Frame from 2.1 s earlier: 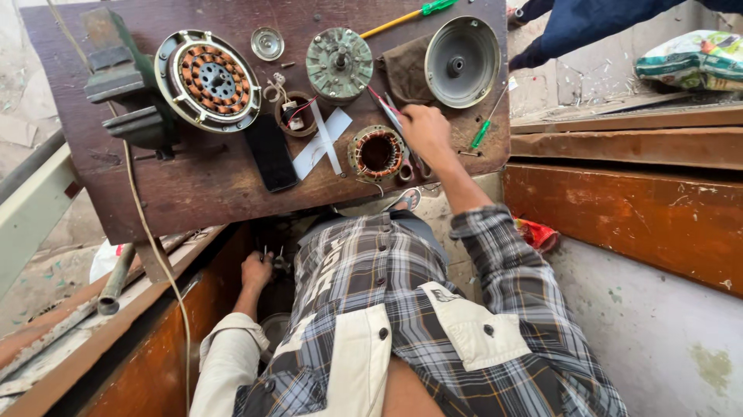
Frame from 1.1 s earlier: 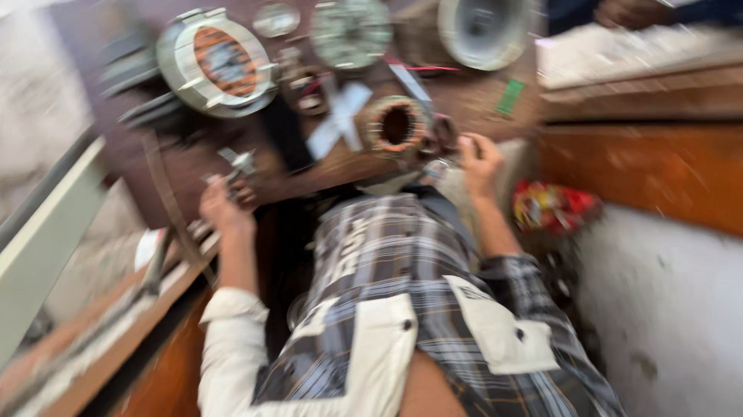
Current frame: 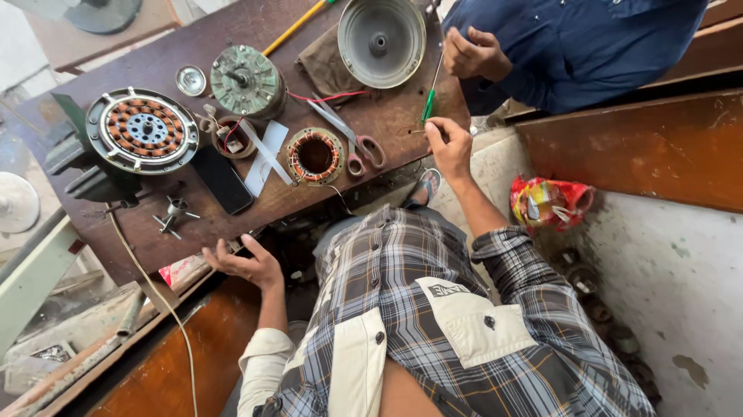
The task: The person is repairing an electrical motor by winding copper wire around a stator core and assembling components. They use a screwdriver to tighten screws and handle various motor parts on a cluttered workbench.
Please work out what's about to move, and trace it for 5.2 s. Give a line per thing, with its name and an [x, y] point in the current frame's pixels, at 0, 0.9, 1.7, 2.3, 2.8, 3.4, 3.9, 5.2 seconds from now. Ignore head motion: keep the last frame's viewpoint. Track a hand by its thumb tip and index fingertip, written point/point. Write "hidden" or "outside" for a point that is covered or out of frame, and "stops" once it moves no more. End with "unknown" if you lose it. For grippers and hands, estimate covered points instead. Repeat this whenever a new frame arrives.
T-handled threaded bearing extractor: hidden hidden outside [427, 80] [355, 137] [318, 81] [211, 59] [344, 110]
short metal sleeve: hidden hidden outside [417, 74] [335, 133] hidden hidden [346, 130]
slim metal wrench: hidden hidden hidden hidden hidden [301, 120] [363, 108] hidden
left hand: [244, 235]/[221, 239] [274, 242]/[261, 242] [276, 239]/[268, 242] [311, 196]/[306, 191] [353, 129]/[355, 118] [301, 45]/[312, 62] [172, 3]/[212, 19] [346, 120]/[343, 98]
right hand: [428, 121]/[426, 118] [436, 129]/[434, 127] [489, 11]/outside [417, 101]/[415, 101] [386, 172]/[381, 172] [350, 120]/[352, 141] [387, 122]/[393, 127] [368, 134]/[350, 120]

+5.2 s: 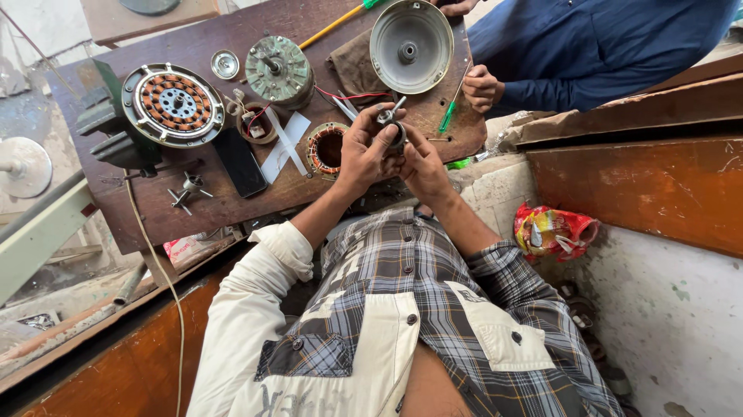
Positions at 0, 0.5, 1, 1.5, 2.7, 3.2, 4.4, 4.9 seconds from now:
T-handled threaded bearing extractor: [391, 118] [407, 138] [364, 118] [393, 140] [411, 156] [410, 157] [415, 160] [413, 170]
short metal sleeve: [394, 138] [408, 131] [418, 127] hidden [436, 132] stops
left hand: [392, 128]/[392, 105] [406, 152]/[412, 125] [360, 112]/[369, 100] [393, 153]/[392, 134] [395, 161]/[398, 156] stops
right hand: [411, 144]/[393, 128] [416, 134]/[389, 130] [418, 117]/[415, 120] [399, 143]/[398, 135] [463, 150]/[416, 158] [468, 155]/[413, 167] [463, 150]/[423, 175] [458, 158]/[415, 180]

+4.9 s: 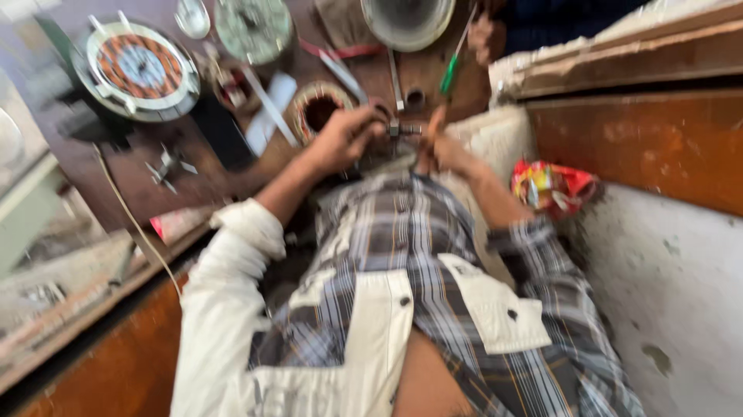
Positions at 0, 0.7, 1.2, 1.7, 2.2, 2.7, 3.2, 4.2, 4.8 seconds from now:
T-handled threaded bearing extractor: [395, 130] [394, 121] [392, 139] [394, 126] [393, 122] [389, 79] outside outside outside
left hand: [380, 123]/[382, 119] [380, 134]/[377, 124] [381, 132]/[378, 121] [382, 128]/[375, 120] [382, 130]/[379, 119] [394, 88]/[386, 75] [383, 95]/[374, 83] [375, 27]/[366, 9] outside
right hand: [443, 115]/[398, 140] [446, 96]/[395, 120] [434, 104]/[402, 134] [440, 97]/[390, 140] [450, 104]/[390, 145] [391, 95]/[386, 64] outside outside outside

